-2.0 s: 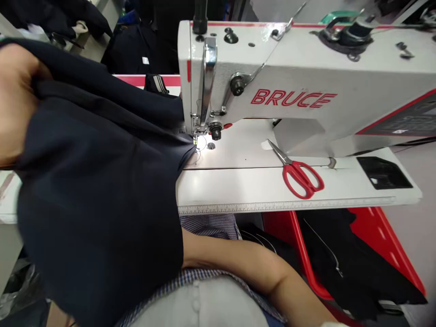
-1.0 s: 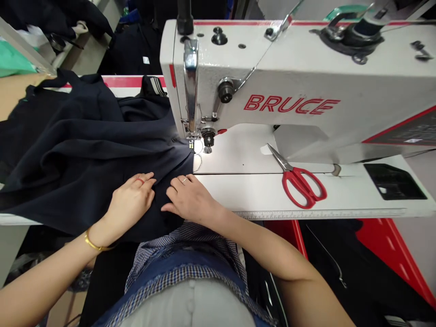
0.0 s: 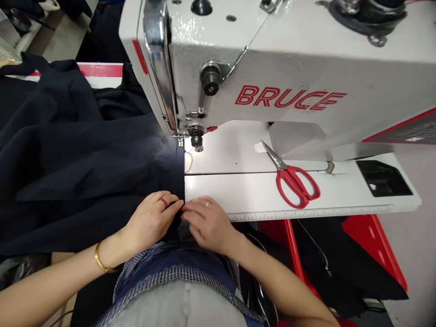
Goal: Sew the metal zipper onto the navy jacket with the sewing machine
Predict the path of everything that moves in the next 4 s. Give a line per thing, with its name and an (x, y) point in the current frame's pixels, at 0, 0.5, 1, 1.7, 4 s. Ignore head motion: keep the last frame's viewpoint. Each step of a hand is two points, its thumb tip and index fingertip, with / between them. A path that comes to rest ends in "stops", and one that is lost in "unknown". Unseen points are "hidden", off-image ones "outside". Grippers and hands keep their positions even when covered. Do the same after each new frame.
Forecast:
left hand: (174, 209)/(183, 202) (179, 189)/(185, 185) (178, 186)/(184, 182) (183, 176)/(188, 176) (139, 75)/(151, 95)
right hand: (189, 218)/(179, 214) (189, 164)/(181, 161) (192, 167)/(181, 163) (191, 168)/(183, 169) unknown

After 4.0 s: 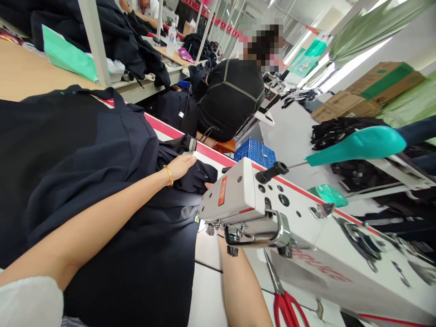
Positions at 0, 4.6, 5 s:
navy jacket: (109, 191) (81, 270) (81, 270)
left hand: (197, 157)/(195, 169) outside outside

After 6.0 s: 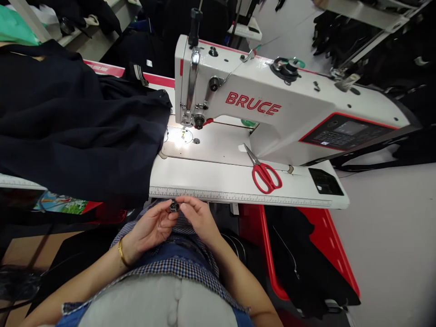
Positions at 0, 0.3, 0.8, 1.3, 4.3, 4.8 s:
metal bobbin case: (174, 207) (176, 203) (175, 194) (177, 201) hidden hidden
left hand: (173, 203)/(175, 209) (176, 199)/(177, 204) (173, 199)/(178, 185) (174, 204)/(181, 192) (214, 124)/(227, 123) (282, 70)/(285, 77)
right hand: (181, 205)/(175, 201) (179, 197)/(177, 200) (183, 199)/(181, 198) (179, 205)/(184, 203) (389, 25)/(399, 39) (345, 122)/(340, 139)

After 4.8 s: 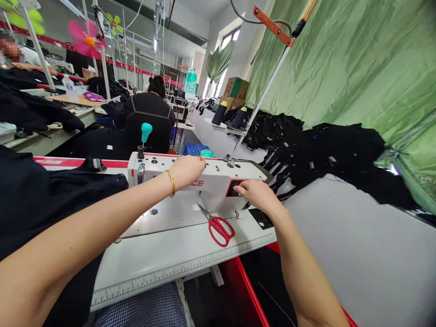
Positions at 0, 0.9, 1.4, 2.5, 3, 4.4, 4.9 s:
left hand: (196, 167)/(200, 168) (198, 157)/(198, 161) (187, 148)/(190, 145) (190, 150)/(193, 147) (191, 150)/(194, 147) (199, 165)/(204, 165) (132, 300)/(138, 311)
right hand: (237, 187)/(241, 196) (209, 166)/(209, 169) (210, 157)/(209, 162) (208, 159)/(208, 164) (209, 156)/(208, 160) (216, 168)/(210, 165) (201, 201)/(200, 190)

